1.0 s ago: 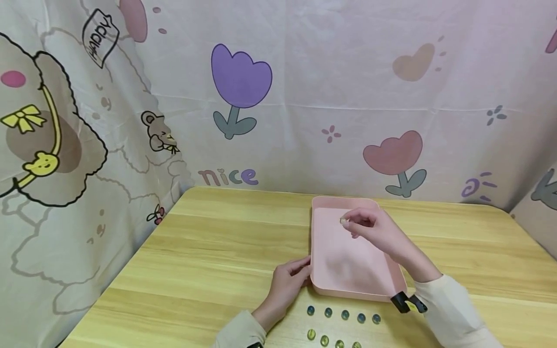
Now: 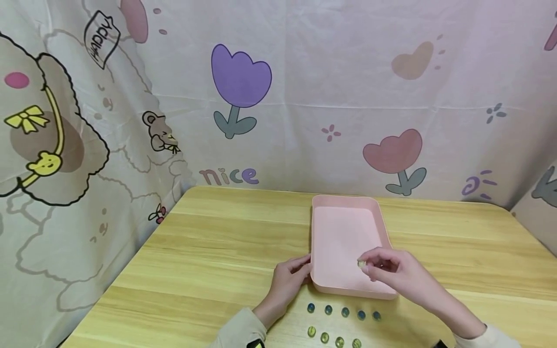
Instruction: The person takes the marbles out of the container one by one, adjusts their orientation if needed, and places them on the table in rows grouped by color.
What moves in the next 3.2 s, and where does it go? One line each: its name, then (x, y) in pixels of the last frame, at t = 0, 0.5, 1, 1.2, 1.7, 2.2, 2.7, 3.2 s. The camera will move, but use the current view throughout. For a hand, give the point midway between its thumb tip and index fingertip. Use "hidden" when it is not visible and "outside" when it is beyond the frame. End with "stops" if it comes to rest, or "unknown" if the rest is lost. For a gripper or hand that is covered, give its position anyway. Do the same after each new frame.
yellow glass marble: (362, 265) (367, 285) (375, 303) (375, 317) (380, 339) (377, 345) hidden hidden
right hand: (359, 269) (365, 291) (374, 311) (377, 323) (380, 344) outside outside outside

